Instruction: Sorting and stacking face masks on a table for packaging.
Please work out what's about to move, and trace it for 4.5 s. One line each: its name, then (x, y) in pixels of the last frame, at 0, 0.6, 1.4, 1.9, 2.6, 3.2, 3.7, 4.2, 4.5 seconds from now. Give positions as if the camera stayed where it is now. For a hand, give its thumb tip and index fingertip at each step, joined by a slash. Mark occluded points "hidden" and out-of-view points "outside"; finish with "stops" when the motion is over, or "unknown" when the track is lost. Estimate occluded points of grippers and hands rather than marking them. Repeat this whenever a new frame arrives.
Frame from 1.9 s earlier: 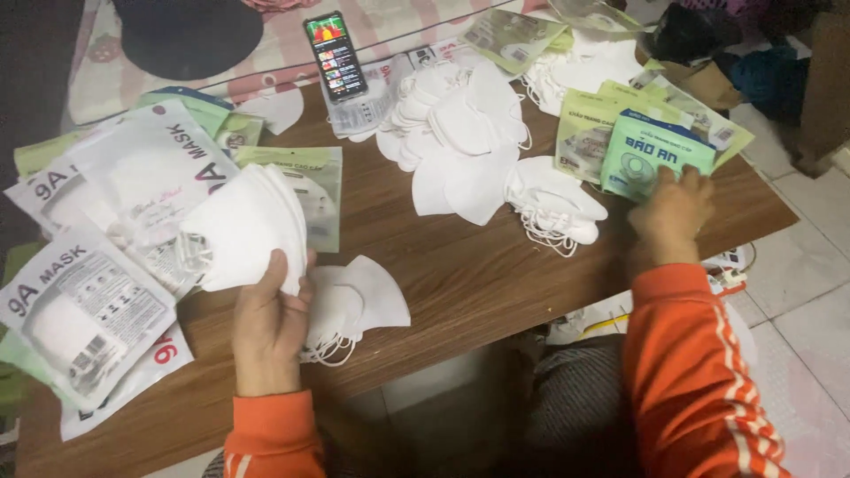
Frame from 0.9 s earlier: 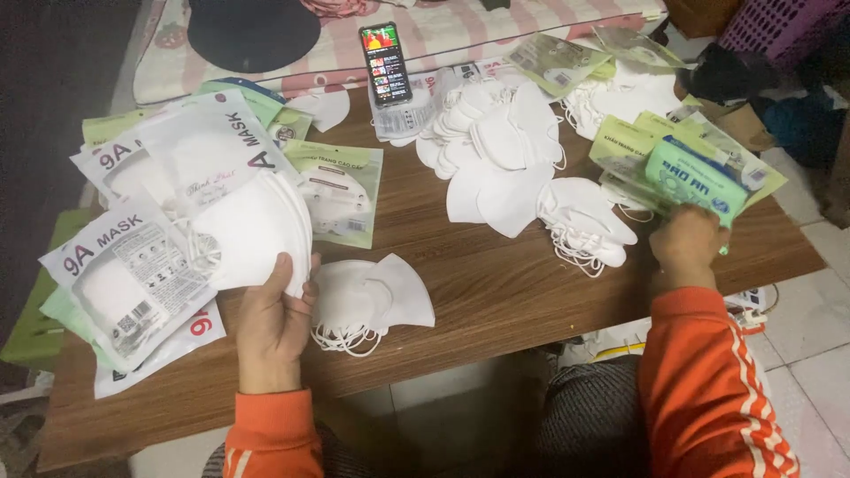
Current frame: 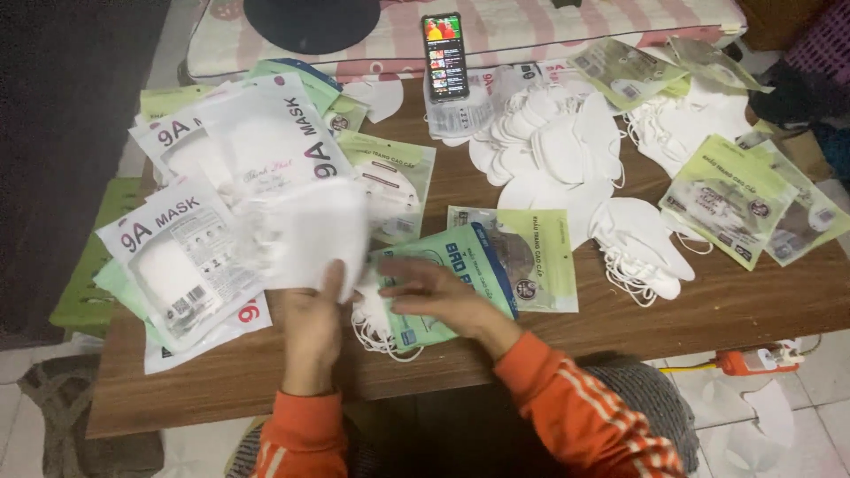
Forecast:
stack of white face masks: (311, 236) (598, 208) (595, 212) (471, 298) (460, 325) hidden hidden hidden hidden
green Bao An mask bag: (441, 281) (444, 277) (418, 293) (408, 303) (369, 288) (391, 291) (437, 291) (278, 223) (222, 173)
yellow-green mask pouch with clear window: (521, 258) (521, 258) (521, 258) (521, 258) (521, 258) (521, 258) (521, 258) (491, 291) (498, 293)
left hand: (336, 253)/(339, 255) (448, 302)/(437, 279) (469, 276)/(452, 251) (454, 279)/(439, 257) (428, 289)/(430, 268) (470, 325)/(479, 305) (418, 313)/(395, 276) (253, 262)/(242, 252) (209, 218)/(213, 188)
right hand: (387, 310)/(375, 267) (581, 204)/(602, 195) (583, 216)/(593, 191) (470, 299)/(455, 281) (453, 317)/(451, 299) (456, 347)/(449, 325) (446, 312)/(440, 296) (493, 254)/(502, 236) (535, 263)/(560, 225)

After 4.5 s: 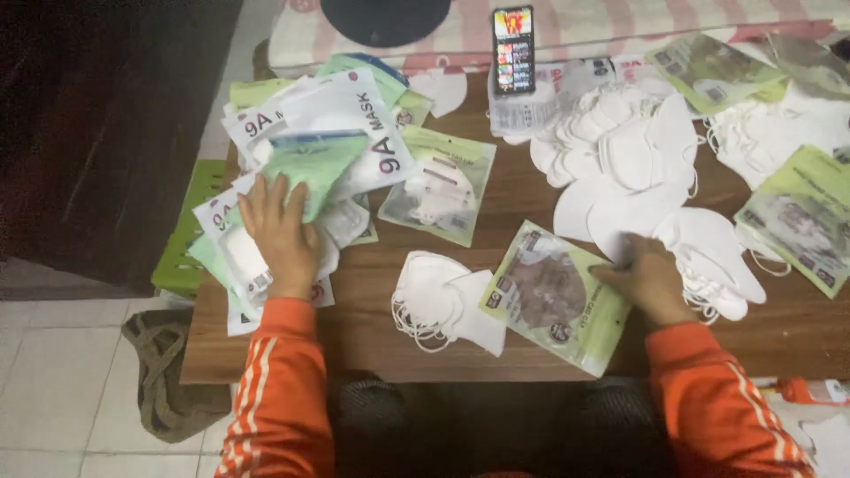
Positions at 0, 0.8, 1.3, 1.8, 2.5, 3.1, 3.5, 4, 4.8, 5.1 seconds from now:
yellow-green mask pouch with clear window: (555, 297) (740, 204) (746, 222) stops
batch of folded white face masks: (446, 300) (446, 300) (446, 300) (527, 293) (526, 285) (494, 288) (442, 261) (462, 274) (489, 301) (492, 303)
white folded face mask: hidden hidden hidden hidden hidden hidden (495, 296) (539, 273) (499, 315) (497, 315)
left hand: (299, 209)/(305, 183) (438, 281)/(409, 249) (463, 267)/(453, 248) (452, 258)/(456, 251) (468, 269)/(472, 262) (462, 273)/(466, 267) (411, 251)/(413, 242) (438, 261)/(440, 252) (478, 278)/(482, 272) (478, 282)/(483, 274)
right hand: (597, 272)/(628, 236) (831, 222)/(841, 225) (677, 209)/(685, 198) (547, 283)/(561, 247) (565, 263)/(567, 248) (502, 285)/(503, 273) (510, 303)/(513, 275) (552, 270)/(555, 250) (501, 303)/(503, 293) (497, 302)/(501, 295)

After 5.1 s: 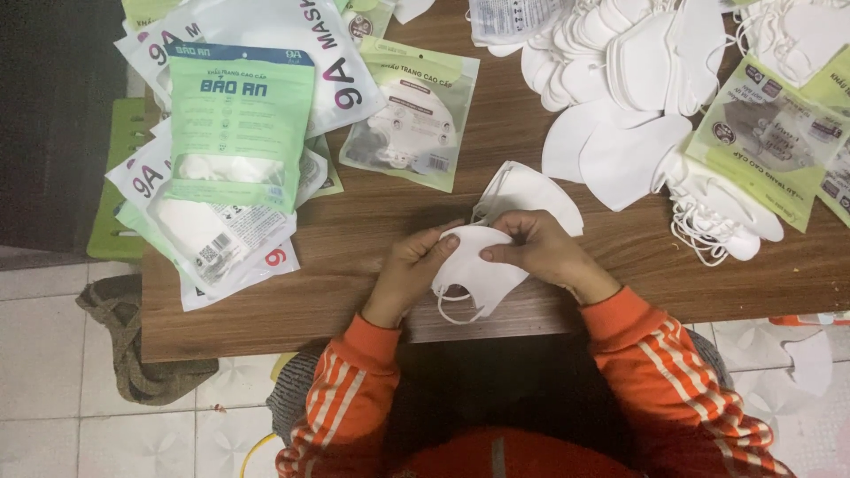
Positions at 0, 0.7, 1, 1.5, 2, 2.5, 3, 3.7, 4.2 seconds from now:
batch of folded white face masks: (473, 266) (446, 237) (445, 238) (437, 231) (460, 251) (474, 262) (443, 232) (435, 237) (459, 248)
white folded face mask: (534, 194) (519, 205) (516, 206) (524, 209) (490, 260) (483, 263) hidden hidden hidden
white folded face mask: hidden hidden hidden hidden (527, 187) (527, 187) (515, 208) (501, 241) (468, 242)
left hand: (457, 235)/(463, 225) (422, 218)/(432, 205) (417, 217)/(425, 205) (405, 215)/(413, 199) (443, 228)/(446, 215) (461, 234)/(461, 215) (416, 229)/(433, 207) (434, 225)/(436, 207) (438, 225)/(442, 217)
right hand: (480, 255)/(485, 246) (536, 206)/(547, 178) (535, 207)/(549, 180) (546, 188)/(546, 181) (491, 232)/(493, 223) (479, 234)/(480, 226) (532, 209)/(546, 181) (516, 218)/(515, 208) (510, 209)/(513, 202)

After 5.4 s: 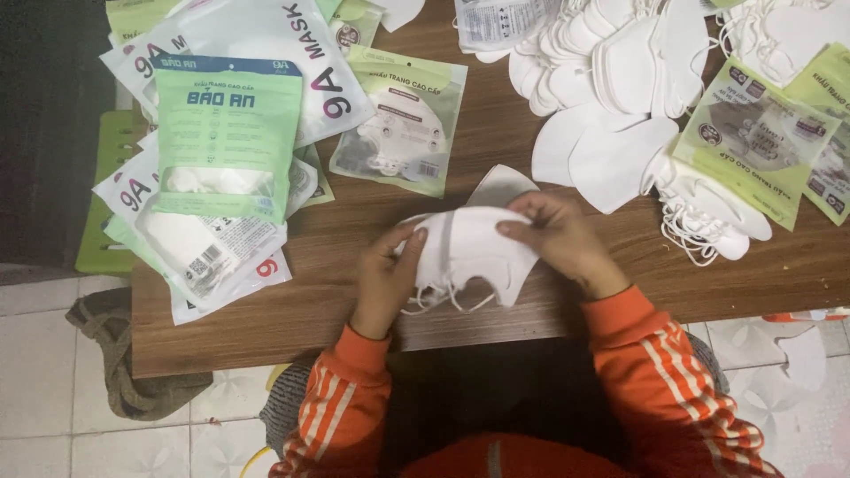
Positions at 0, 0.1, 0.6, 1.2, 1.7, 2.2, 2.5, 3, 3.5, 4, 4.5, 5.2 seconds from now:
batch of folded white face masks: (433, 252) (449, 263) (455, 254) (433, 243) (431, 251) (463, 263) (437, 238) (431, 234) (464, 262) (462, 264) (456, 245) (425, 229)
white folded face mask: (491, 250) (478, 260) (463, 249) hidden hidden hidden hidden hidden hidden hidden hidden hidden
white folded face mask: (502, 186) (502, 186) (502, 186) (500, 211) (487, 253) (471, 262) hidden hidden hidden hidden hidden hidden
white folded face mask: hidden hidden hidden hidden (496, 191) (496, 191) (495, 207) (498, 209) (475, 261) hidden hidden hidden
bunch of loose white face masks: (648, 61) (648, 61) (648, 61) (648, 61) (648, 61) (648, 61) (648, 61) (648, 61) (648, 61) (648, 61) (648, 61) (671, 48)
left hand: (424, 231)/(429, 223) (438, 233)/(441, 225) (429, 227)/(436, 219) (413, 229)/(417, 219) (423, 232)/(428, 222) (443, 238)/(445, 228) (419, 228)/(421, 215) (405, 227)/(407, 213) (434, 239)/(438, 230) (456, 242)/(433, 206) (441, 246)/(450, 229) (413, 237)/(419, 217)
right hand: (495, 231)/(501, 220) (482, 238)/(488, 228) (493, 220)/(495, 208) (527, 206)/(533, 192) (505, 222)/(502, 218) (482, 232)/(481, 227) (514, 199)/(523, 189) (523, 195)/(533, 183) (490, 240)/(487, 233) (465, 265)/(469, 222) (515, 206)/(513, 195) (591, 102)/(691, 25)

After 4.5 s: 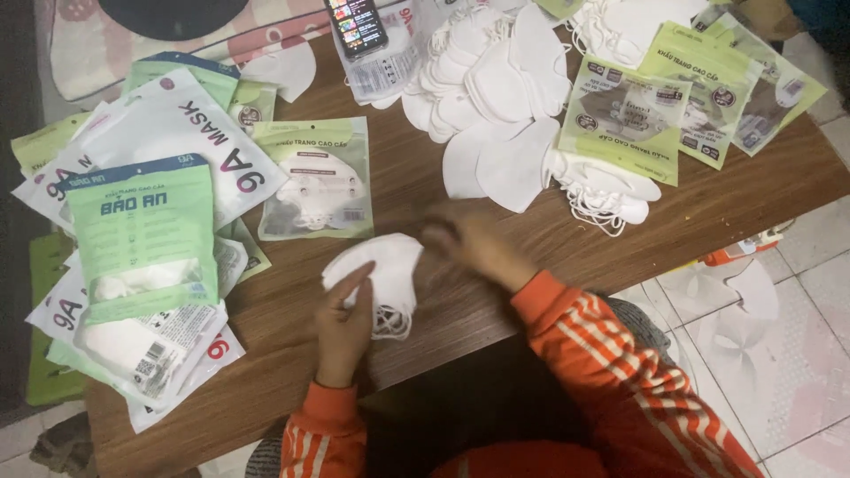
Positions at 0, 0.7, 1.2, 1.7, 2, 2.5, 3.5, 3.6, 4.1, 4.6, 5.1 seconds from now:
batch of folded white face masks: (380, 276) (345, 269) (331, 263) (312, 269) (328, 271) (343, 269) (387, 299) (385, 297) (380, 287) (383, 283) (364, 274)
bunch of loose white face masks: (518, 74) (514, 63) (541, 12) (438, 196) stops
white folded face mask: hidden hidden hidden hidden (458, 172) (441, 179) (403, 301) (400, 297) (395, 281) (390, 279) hidden
left hand: (366, 280)/(371, 262) (335, 279)/(336, 260) (325, 275)/(320, 255) (306, 274)/(301, 258) (327, 274)/(326, 261) (344, 273)/(338, 260) (388, 282)/(389, 273) (383, 279)/(387, 273) (360, 274)/(366, 272) (372, 285)/(380, 282) (308, 263)/(321, 248)
right hand: (422, 226)/(422, 217) (469, 119)/(526, 39) (566, 48)/(564, 10) (483, 155)/(482, 133) (464, 192)/(479, 151) (460, 170)/(450, 158) (400, 270)/(395, 257) (397, 263)/(392, 250) (395, 246)/(385, 226) (412, 235)/(407, 187) (374, 269)/(375, 247)

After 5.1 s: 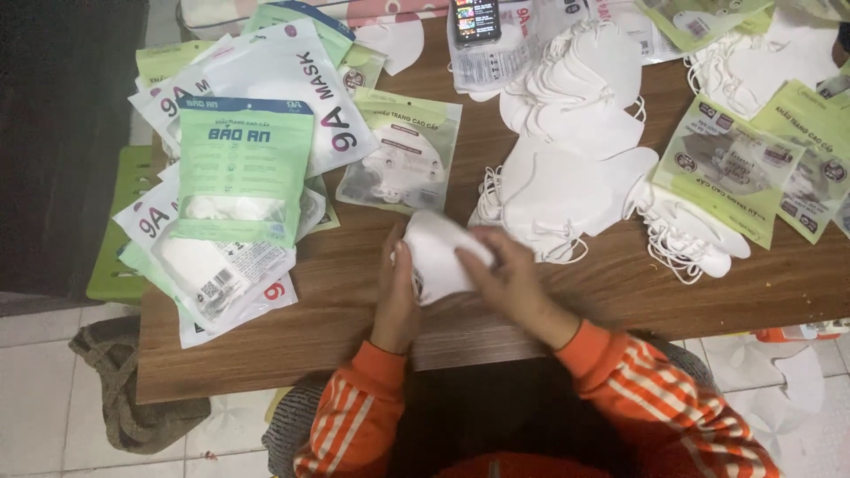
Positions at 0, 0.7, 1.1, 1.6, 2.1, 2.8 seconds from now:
batch of folded white face masks: (444, 258) (424, 285) (427, 286) stops
left hand: (405, 232)/(406, 222) (373, 236)/(431, 240) (386, 233)/(432, 230) (385, 232)/(438, 231) (382, 229)/(438, 235) (384, 223)/(435, 241)
right hand: (452, 255)/(458, 235) (453, 270)/(436, 257) (454, 272)/(435, 259) (455, 269)/(436, 245) (451, 280)/(438, 257) (453, 267)/(443, 229)

